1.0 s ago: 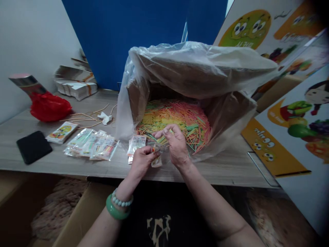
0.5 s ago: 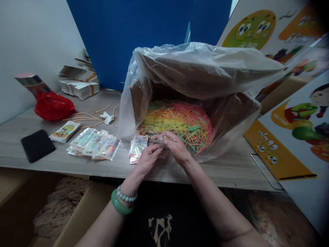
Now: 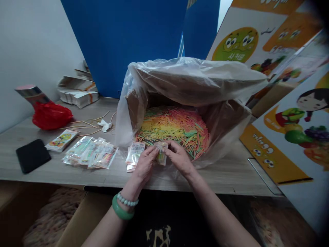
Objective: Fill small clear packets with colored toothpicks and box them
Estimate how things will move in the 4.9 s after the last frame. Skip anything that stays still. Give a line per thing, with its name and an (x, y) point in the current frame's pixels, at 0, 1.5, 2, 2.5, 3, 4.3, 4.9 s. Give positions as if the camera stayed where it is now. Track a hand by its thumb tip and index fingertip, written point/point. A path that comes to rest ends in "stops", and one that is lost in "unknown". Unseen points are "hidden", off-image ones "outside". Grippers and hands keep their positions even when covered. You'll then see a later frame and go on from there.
small clear packet: (161, 154) (105, 157) stops
small clear packet: (135, 153) (138, 151) (150, 165) (144, 158) (154, 156) (150, 166) (152, 169)
bunch of colored toothpicks: (161, 157) (105, 159) stops
bunch of colored toothpicks: hidden hidden hidden (171, 122) (164, 150) (156, 153) (152, 164)
left hand: (161, 148)/(163, 145) (138, 152)/(136, 147) (153, 161)/(151, 156) (147, 155)/(146, 152) (156, 158)/(157, 156) (156, 163)/(147, 170) (157, 161)/(157, 165)
right hand: (164, 148)/(162, 146) (146, 149)/(142, 154) (166, 128)/(164, 128) (172, 126)/(168, 122) (160, 153)/(158, 151) (163, 142)/(163, 145) (150, 156)/(148, 158)

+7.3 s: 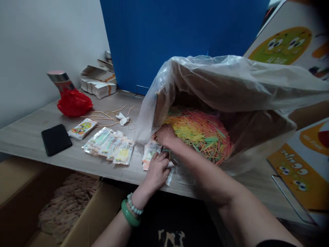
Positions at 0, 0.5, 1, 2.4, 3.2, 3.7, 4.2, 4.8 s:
small clear packet: (169, 174) (169, 173) (184, 170) (182, 163) (176, 188) (174, 191) (174, 190) (175, 164)
bunch of colored toothpicks: hidden (176, 120) hidden (190, 154) (180, 172) (183, 150) (192, 149) (183, 156)
left hand: (167, 168)/(170, 169) (167, 167)/(170, 169) (181, 170)/(182, 174) (185, 162)/(182, 158) (173, 186)/(179, 188) (174, 187)/(175, 191) (174, 187)/(176, 191) (178, 167)/(179, 165)
right hand: (158, 135)/(159, 134) (178, 126)/(175, 124) unknown

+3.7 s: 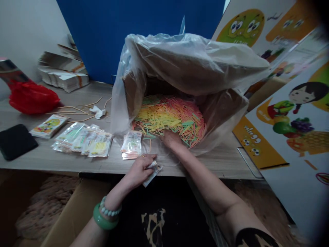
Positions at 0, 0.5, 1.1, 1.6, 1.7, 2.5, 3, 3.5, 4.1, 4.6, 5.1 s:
small clear packet: (152, 173) (151, 172) (151, 149) (150, 151) (151, 153) (147, 149) (149, 154) (152, 155) (148, 155) (152, 156) (149, 160)
bunch of colored toothpicks: (163, 137) (167, 133) (161, 141) (161, 142) (159, 144) (161, 143) (159, 142) (156, 144) (149, 150) (151, 146) (149, 156)
left hand: (152, 170)/(153, 173) (152, 170)/(154, 173) (153, 150)/(154, 149) (153, 154)/(153, 152) (154, 153)/(153, 150) (152, 149)/(151, 143) (151, 148)/(150, 152) (153, 152)/(151, 157) (150, 152)/(144, 158) (155, 155)/(147, 159) (154, 150)/(153, 154)
right hand: (162, 136)/(162, 135) (162, 132)/(162, 133) (158, 143)/(158, 141) (160, 142)/(157, 143) (158, 144)/(156, 145) (156, 142)/(158, 142) (158, 142)/(157, 142) (161, 135)/(160, 138) (155, 144)/(155, 145) (156, 135)/(155, 137) (149, 145)/(146, 146)

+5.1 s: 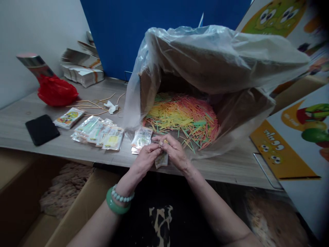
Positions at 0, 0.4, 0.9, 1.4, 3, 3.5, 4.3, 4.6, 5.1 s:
small clear packet: (161, 157) (154, 151) (123, 138) (116, 136) (114, 139) stops
small clear packet: (142, 137) (142, 137) (142, 137) (144, 136) (164, 149) (161, 149) (173, 149) (168, 147) (162, 149)
bunch of colored toothpicks: (161, 154) (153, 154) hidden hidden (114, 141) stops
bunch of colored toothpicks: hidden hidden hidden hidden hidden (186, 113) hidden hidden (173, 141)
left hand: (166, 148)/(164, 152) (159, 145)/(161, 141) (128, 134)/(130, 138) (120, 130)/(116, 122) (166, 146)/(164, 147) (163, 146)/(160, 148) (172, 144)/(173, 146) (168, 144)/(170, 144) (167, 146)/(164, 148)
right hand: (161, 142)/(158, 143) (163, 146)/(164, 148) (150, 140)/(151, 140) (153, 135)/(152, 129) (180, 113)/(184, 110) (187, 119)/(187, 116) (160, 142)/(158, 141) (164, 142)/(163, 143) (169, 142)/(168, 144)

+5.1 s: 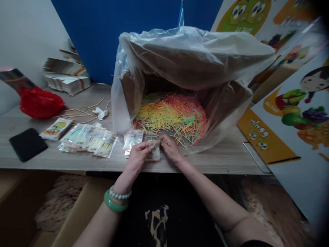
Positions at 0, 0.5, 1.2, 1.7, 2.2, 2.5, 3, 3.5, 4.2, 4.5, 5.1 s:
small clear packet: (153, 150) (154, 155) (156, 151) (149, 148) (135, 154) (135, 153) (133, 159) (111, 140) (109, 147) stops
small clear packet: (133, 140) (133, 140) (133, 140) (133, 140) (133, 140) (133, 140) (133, 140) (133, 140) (147, 149) (153, 154) (151, 157)
bunch of colored toothpicks: (163, 141) (164, 138) (156, 147) (148, 151) (131, 158) (132, 156) (130, 163) (120, 156) (109, 148) stops
left hand: (157, 147)/(155, 149) (157, 150)/(147, 156) (160, 144)/(160, 149) (154, 145)/(155, 143) (132, 147)/(136, 148) (133, 150)/(134, 151) (130, 150)/(132, 153) (111, 136)/(105, 130) (150, 144)/(146, 147) (157, 148)/(155, 149) (155, 151)/(153, 153)
right hand: (160, 142)/(159, 144) (165, 125)/(166, 128) (154, 137)/(151, 140) (155, 147)/(157, 150) (136, 152)/(141, 155) (136, 154)/(140, 157) (136, 156)/(139, 160) (138, 140)/(142, 131) (165, 131)/(159, 130) (159, 124)/(156, 125) (169, 112)/(169, 112)

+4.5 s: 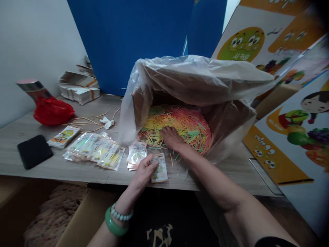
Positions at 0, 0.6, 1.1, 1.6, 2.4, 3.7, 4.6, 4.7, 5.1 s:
small clear packet: (159, 168) (157, 171) (155, 173) (154, 179) (153, 180) (167, 157) (162, 168) (162, 168) (162, 171)
bunch of colored toothpicks: hidden (178, 121) (177, 133) (178, 136) (179, 140) (178, 151) (175, 153) (174, 153) (171, 156)
left hand: (163, 161)/(160, 162) (160, 164)/(158, 166) (159, 166)/(156, 168) (159, 171)/(155, 174) (159, 171)/(155, 174) (169, 155)/(170, 151) (165, 162)/(162, 165) (164, 163)/(161, 167) (165, 165)/(159, 172)
right hand: (164, 136)/(160, 136) (174, 125)/(174, 125) (175, 135)/(173, 134) (156, 151)/(157, 149) (174, 143)/(173, 144) (174, 151)/(172, 152) (177, 141)/(177, 143) (176, 141)/(176, 143) (171, 143)/(171, 146)

